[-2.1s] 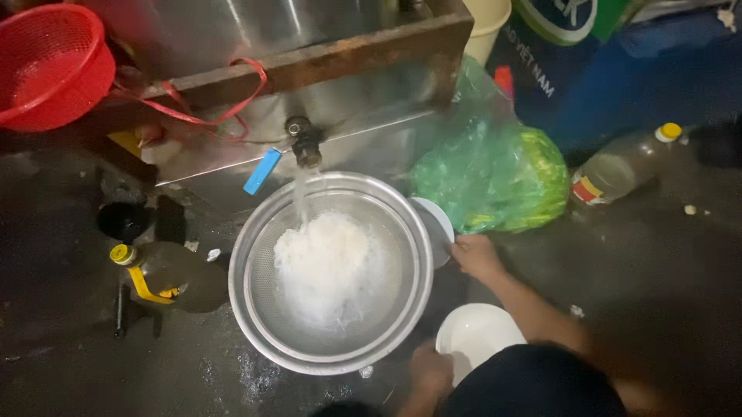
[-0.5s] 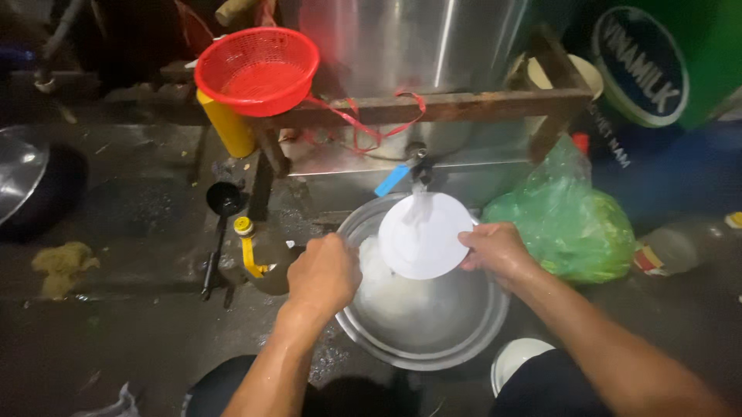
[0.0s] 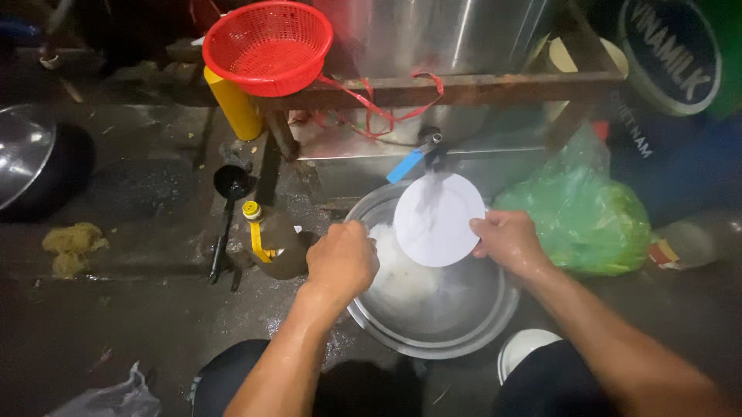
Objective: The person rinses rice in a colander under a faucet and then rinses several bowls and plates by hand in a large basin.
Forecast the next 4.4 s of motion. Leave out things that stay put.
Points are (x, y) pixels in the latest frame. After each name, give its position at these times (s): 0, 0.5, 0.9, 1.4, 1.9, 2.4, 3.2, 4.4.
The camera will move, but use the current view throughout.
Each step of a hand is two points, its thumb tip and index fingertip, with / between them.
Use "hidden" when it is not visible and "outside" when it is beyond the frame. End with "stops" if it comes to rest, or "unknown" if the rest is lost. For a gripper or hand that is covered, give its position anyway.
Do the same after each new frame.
white plate: (439, 219) (425, 224) (424, 224) (420, 230) (417, 233) (421, 235) (409, 239) (430, 239)
left hand: (363, 245)/(355, 249) (366, 246)/(356, 248) (377, 236)/(366, 230) (383, 230)/(373, 222) (367, 233)/(368, 233) (414, 238)/(413, 240) (393, 220)/(385, 218) (411, 235)/(396, 238)
right hand: (472, 224)/(471, 225) (464, 225)/(463, 227) (462, 225)/(462, 226) (458, 226)/(460, 227) (459, 226)/(459, 226) (451, 229)/(441, 228) (436, 234)/(447, 189) (486, 239)/(484, 248)

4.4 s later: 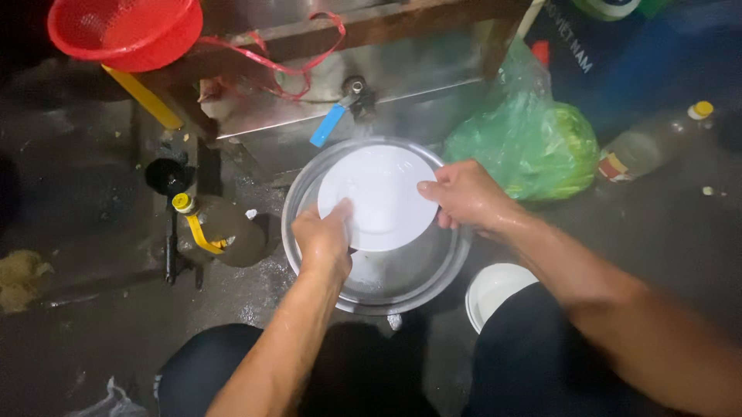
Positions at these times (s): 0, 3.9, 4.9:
white plate: (378, 198) (482, 295) (482, 295)
black ladle: (170, 218) (150, 221) (142, 223)
blue faucet handle: (328, 125) (328, 125) (306, 109)
left hand: (351, 198)/(340, 204) (150, 291)/(153, 303) (158, 257)/(172, 274)
right hand: (425, 188)/(428, 197) (562, 191)/(548, 182) (302, 118)/(317, 114)

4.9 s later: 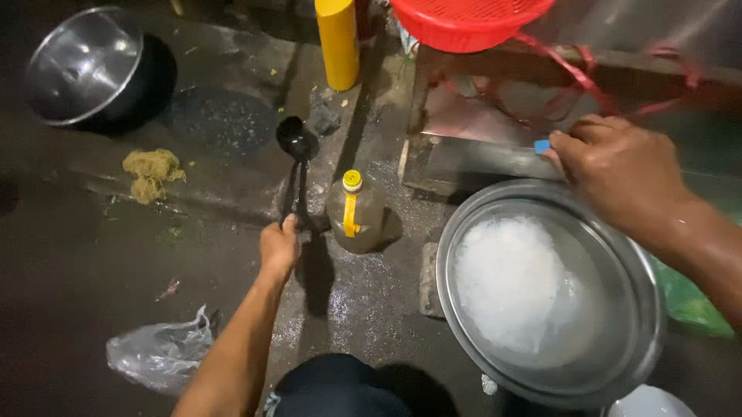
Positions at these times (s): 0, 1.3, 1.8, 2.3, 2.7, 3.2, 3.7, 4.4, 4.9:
black ladle: (294, 180) (652, 348) (593, 286) (628, 325) (572, 346) (580, 328) (567, 355) (565, 306) (559, 299)
left hand: (290, 216)/(293, 236) outside (493, 310)/(466, 300) (501, 303)/(467, 290) (497, 301)/(465, 290) (495, 299)/(467, 287) (497, 303)/(471, 285) (512, 312)/(478, 306) (512, 312)/(482, 302)
right hand: (548, 155)/(570, 157) (642, 390)/(610, 384) (615, 339)/(618, 343) (688, 397)/(661, 362) (637, 400)/(617, 384) (634, 387)/(625, 373) (615, 407)/(615, 410) (613, 344)/(591, 332) (599, 342)/(584, 328)

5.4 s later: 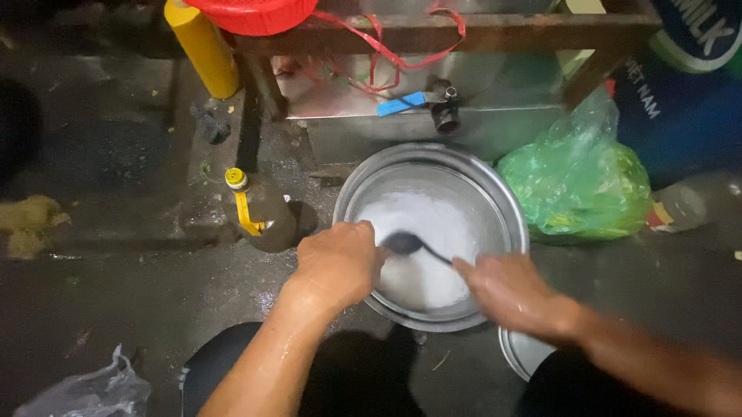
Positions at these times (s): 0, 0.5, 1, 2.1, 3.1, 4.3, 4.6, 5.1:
black ladle: (436, 256) (437, 246) (446, 236) (437, 236) (473, 237) (443, 250) (476, 258) (493, 241)
left hand: (377, 250)/(359, 249) (383, 253)/(364, 253) (379, 252)/(362, 248) (362, 251)/(359, 252) (361, 253)/(357, 254) (381, 249)/(365, 247) (371, 247)/(356, 246) (348, 234)/(336, 226)
right hand: (472, 279)/(462, 266) (480, 269)/(458, 258) (487, 264)/(470, 251) (468, 260)/(461, 252) (508, 274)/(502, 275) (477, 273)/(468, 268) (518, 287)/(517, 303) (534, 286)/(517, 261)

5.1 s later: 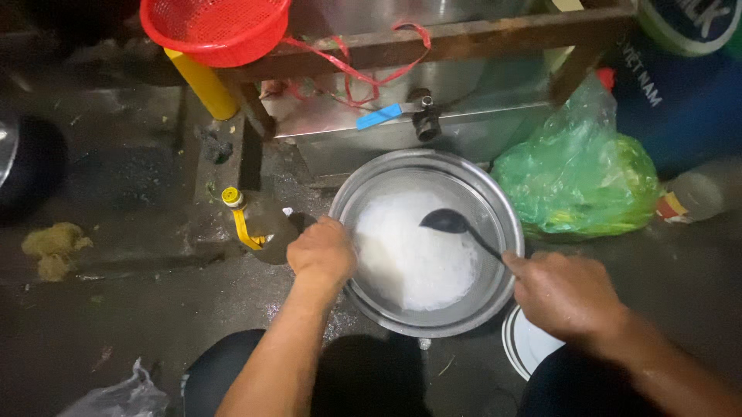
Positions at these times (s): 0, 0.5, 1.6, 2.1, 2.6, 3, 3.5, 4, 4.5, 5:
black ladle: (482, 243) (527, 219) (527, 226) (518, 236) (510, 232) (465, 246) (475, 230) (498, 270) (490, 273) (489, 266)
metal mesh colander with white noodles: (422, 241) (418, 239) (418, 239) (420, 238) (409, 237) (411, 239) (402, 243) (399, 236) stops
left hand: (339, 244)/(329, 236) (341, 256)/(323, 234) (343, 233)/(344, 213) (350, 238)/(343, 205) (346, 240)/(335, 206) (350, 245)/(331, 211) (344, 252)/(325, 224) (331, 234)/(333, 217) (330, 235)/(338, 209) (330, 231)/(337, 210)
right hand: (524, 287)/(508, 262) (564, 266)/(548, 240) (560, 266)/(545, 241) (537, 264)/(534, 256) (531, 263)/(527, 256) (484, 277)/(483, 274) (509, 267)/(499, 253) (550, 295)/(526, 274) (529, 288)/(512, 296) (543, 267)/(513, 267)

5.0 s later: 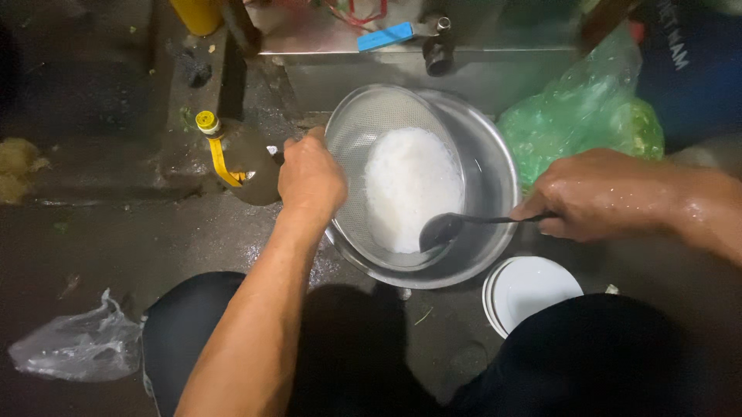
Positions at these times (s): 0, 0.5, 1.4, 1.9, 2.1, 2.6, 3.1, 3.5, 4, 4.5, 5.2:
black ladle: (489, 220) (518, 207) (527, 189) (544, 179) (525, 202) hidden hidden hidden hidden hidden hidden
metal mesh colander with white noodles: (395, 178) (396, 176) (391, 183) (378, 205) (360, 225) (402, 232) (427, 219) (419, 193) (418, 188) (425, 176) (404, 168)
blue faucet handle: (385, 36) (385, 36) (385, 36) (385, 36) (385, 36) (385, 36) (385, 36) (385, 36) (380, 49) (386, 72) (392, 63)
left hand: (321, 169)/(330, 147) (323, 168)/(328, 142) (314, 176)/(316, 171) (288, 242)/(298, 233) (276, 285)/(282, 266) (313, 290)/(317, 266) (349, 278)/(356, 260) (358, 256)/(361, 229) (354, 243)/(369, 224) (365, 231)/(379, 207) (352, 227)/(359, 212)
right hand: (547, 225)/(514, 224) (592, 222)/(558, 208) (587, 201)/(554, 197) (573, 208)/(560, 182) (536, 223)/(524, 202) (500, 270)/(483, 255) (515, 234)/(516, 227) (428, 129)/(403, 75) (380, 62)/(394, 55) (396, 78)/(401, 72) (512, 181)/(543, 153)

